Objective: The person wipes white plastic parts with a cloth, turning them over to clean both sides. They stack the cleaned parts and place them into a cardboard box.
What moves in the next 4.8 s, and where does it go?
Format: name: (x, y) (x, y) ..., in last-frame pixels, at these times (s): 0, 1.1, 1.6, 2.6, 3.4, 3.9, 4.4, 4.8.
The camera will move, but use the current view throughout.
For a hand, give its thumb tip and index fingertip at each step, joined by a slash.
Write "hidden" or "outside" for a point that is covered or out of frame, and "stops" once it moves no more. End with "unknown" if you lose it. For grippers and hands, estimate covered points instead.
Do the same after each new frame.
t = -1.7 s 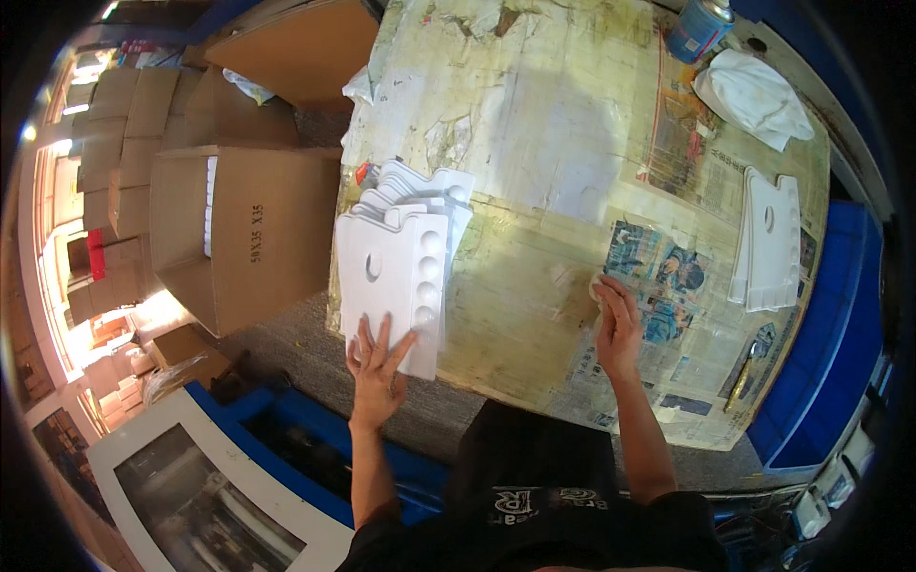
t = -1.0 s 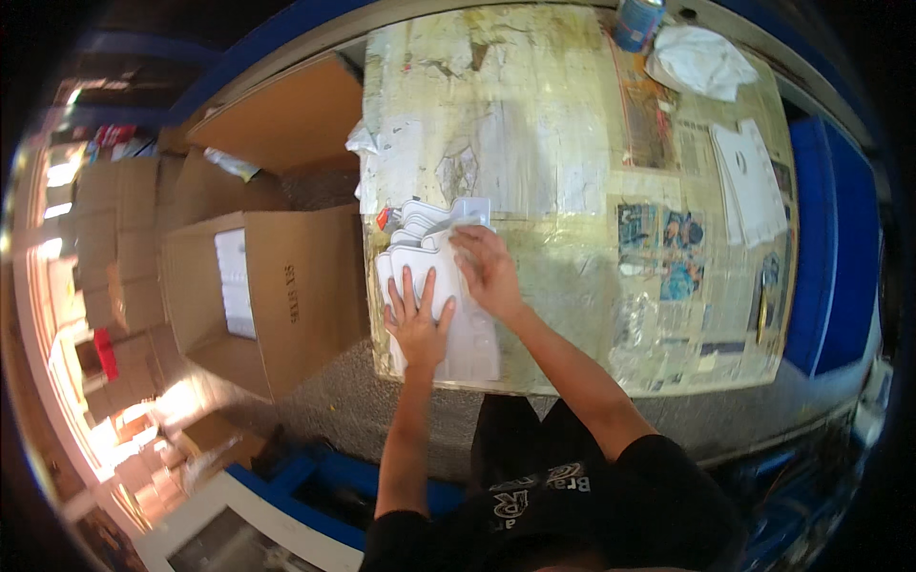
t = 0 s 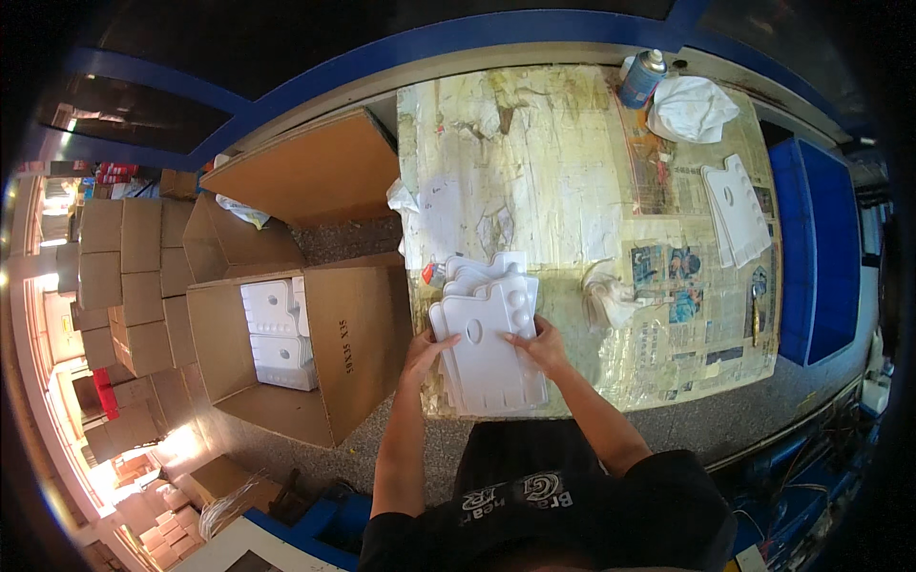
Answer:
stack of white plastic palettes: (487, 340) (511, 365) (512, 343) (419, 476) (421, 501) (432, 466) (353, 453) (366, 434)
stained off-white wiping cloth: (608, 296) (608, 296) (608, 296) (603, 242) (415, 529) (556, 281) (619, 282) (619, 282)
left hand: (460, 337)/(451, 331) (476, 370)/(450, 336) (494, 371)/(457, 339) (414, 513)/(372, 513) (426, 518)/(379, 515) (424, 509)/(381, 500) (358, 481)/(332, 445) (329, 469)/(327, 414)
right hand: (502, 338)/(521, 324) (527, 361)/(529, 315) (528, 364)/(538, 339) (599, 274)/(610, 257) (447, 552)/(412, 556) (543, 347)/(558, 316) (427, 458)/(411, 401) (457, 388)/(435, 377)

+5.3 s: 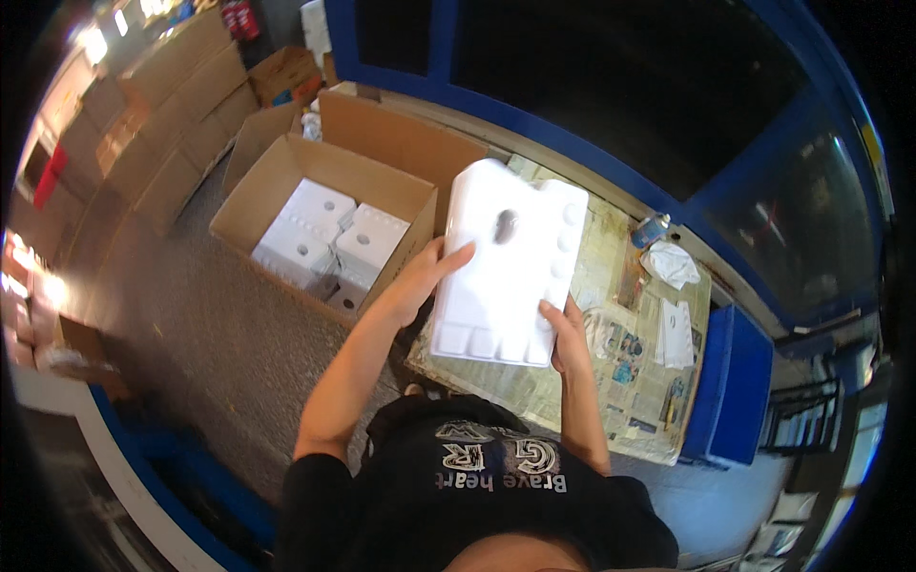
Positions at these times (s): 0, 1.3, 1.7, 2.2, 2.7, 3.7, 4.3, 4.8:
stack of white plastic palettes: (508, 265) (455, 318) (476, 338) (511, 336) (546, 325) stops
stained off-white wiping cloth: (595, 329) (595, 329) (595, 329) (573, 310) (591, 300) (577, 314) (561, 265) (589, 300)
left hand: (471, 248)/(468, 251) (420, 322)/(428, 309) (461, 336)/(449, 332) (513, 333)/(490, 304) (573, 318)/(571, 310) (558, 306)/(558, 311) (541, 261)/(547, 257) (576, 298)/(583, 288)
right hand: (538, 305)/(539, 281) (498, 370)/(502, 314) (584, 354)/(593, 347) (559, 336)/(567, 331) (567, 323)/(582, 294) (566, 332)/(623, 293) (663, 330)/(607, 279) (596, 336)/(591, 293)

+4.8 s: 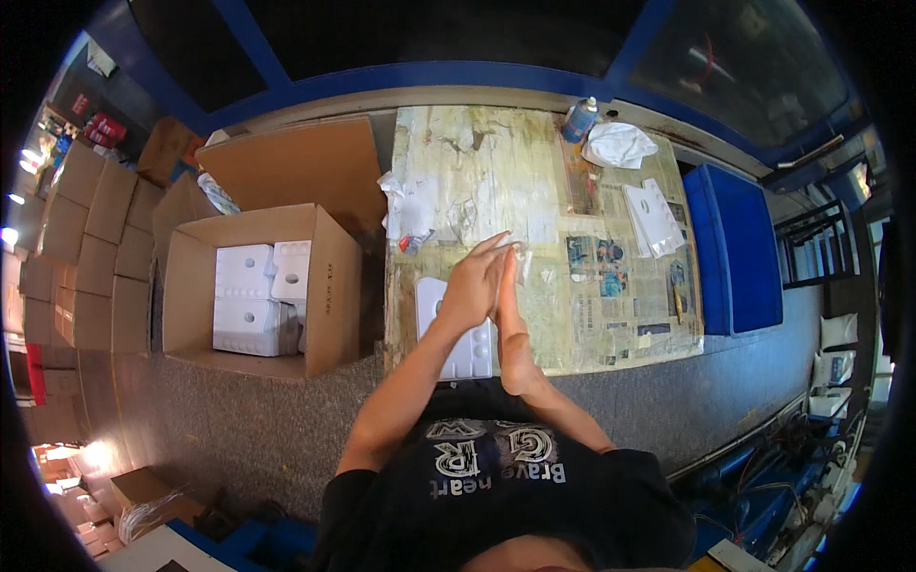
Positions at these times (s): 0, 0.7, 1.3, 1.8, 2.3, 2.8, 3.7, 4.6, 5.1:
stained off-white wiping cloth: (518, 263) (487, 272) (489, 268) (491, 286) (437, 282) (451, 290) (518, 292) (562, 228) (562, 228)
left hand: (504, 262)/(511, 244) (506, 297)/(504, 276) (480, 272)/(480, 267) (467, 280)/(472, 283) (404, 264)/(429, 252) (423, 268)/(453, 263) (497, 318)/(493, 302) (432, 345)/(408, 342) (459, 345)/(429, 328)
right hand: (526, 330)/(516, 254) (560, 272)/(513, 252) (535, 282)/(505, 253) (572, 251)/(547, 224) (522, 287)/(517, 303) (515, 297)/(506, 289) (532, 278)/(522, 267) (518, 288)/(532, 278) (472, 346)/(479, 333)

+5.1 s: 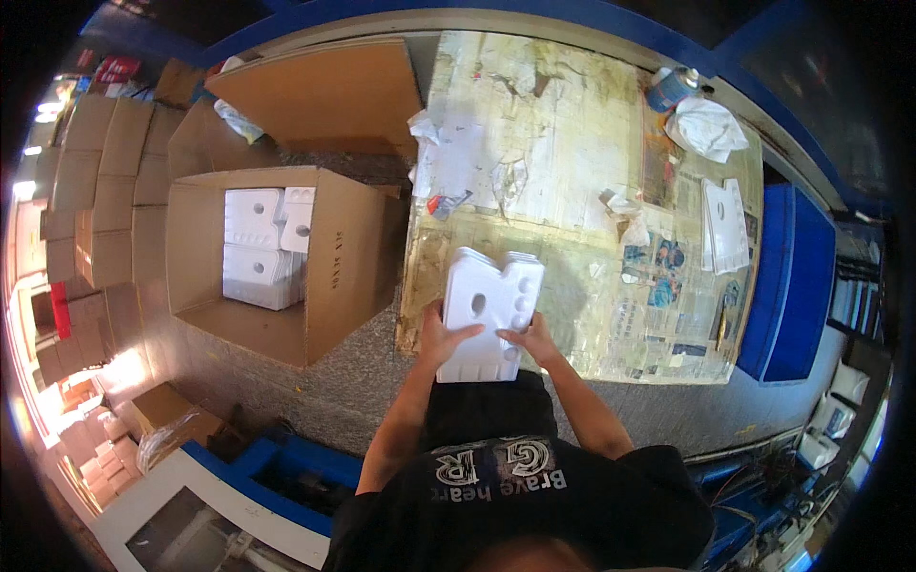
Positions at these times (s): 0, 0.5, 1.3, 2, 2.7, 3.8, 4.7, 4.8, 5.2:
stack of white plastic palettes: (488, 315) (497, 319) (290, 367) (263, 372) (251, 374) (396, 337) (446, 348) (398, 342) (172, 315)
left hand: (481, 329)/(452, 300) (462, 329)/(445, 295) (287, 351)/(313, 325) (263, 358)/(280, 328) (243, 373)/(271, 329) (367, 387)/(332, 322) (393, 393)/(357, 350) (360, 398)/(320, 356) (178, 352)/(153, 333)
right hand: (495, 333)/(507, 312) (499, 334)/(512, 304) (288, 457)/(254, 416) (263, 449)/(236, 452) (253, 461)/(237, 452) (400, 405)/(423, 348) (455, 381)/(469, 327) (418, 390)/(427, 328) (161, 357)/(99, 279)

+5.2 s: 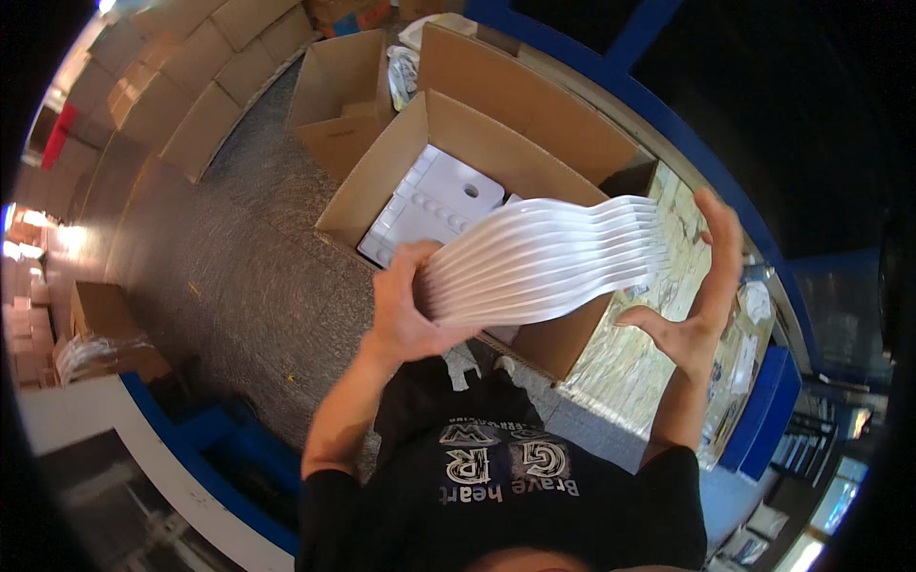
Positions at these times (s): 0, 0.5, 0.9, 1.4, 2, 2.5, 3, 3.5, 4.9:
stack of white plastic palettes: (541, 263) (534, 295) (506, 311) (495, 312) (477, 329) (480, 323) (512, 311) hidden hidden
left hand: (487, 312)/(445, 256) (506, 291)/(547, 255) (388, 151)/(375, 119) (363, 193)/(352, 185) (348, 197)/(333, 191) (354, 195)/(338, 188) (330, 179)/(339, 166) (60, 346)/(65, 337) (153, 11)/(160, 8)
right hand: (612, 320)/(712, 202) (539, 324)/(585, 296) (517, 312)/(552, 323) (509, 312)/(519, 317) (499, 333)/(509, 334) (501, 333)/(514, 343) (532, 318)/(540, 326) (329, 199)/(344, 196) (241, 84)/(252, 87)

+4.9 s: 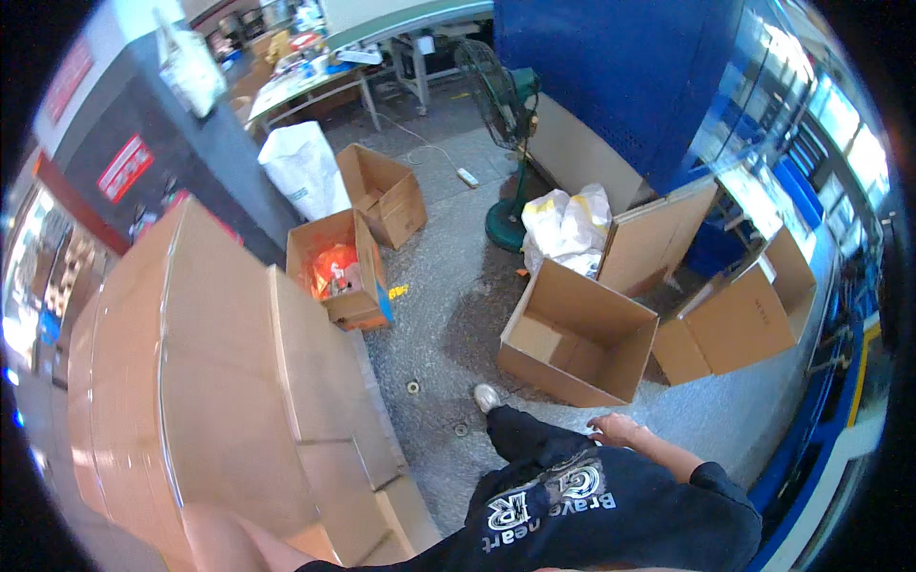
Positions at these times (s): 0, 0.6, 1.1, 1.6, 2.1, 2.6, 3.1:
left hand: outside (309, 169)/(311, 173) (407, 40)/(412, 38) (441, 40)/(448, 41) (405, 2)/(409, 3) outside outside
right hand: (588, 437)/(587, 427) (467, 263)/(465, 256) (473, 209)/(479, 217) (452, 136)/(457, 140) (446, 120)/(453, 126) (444, 112)/(451, 120) (471, 97)/(473, 101)

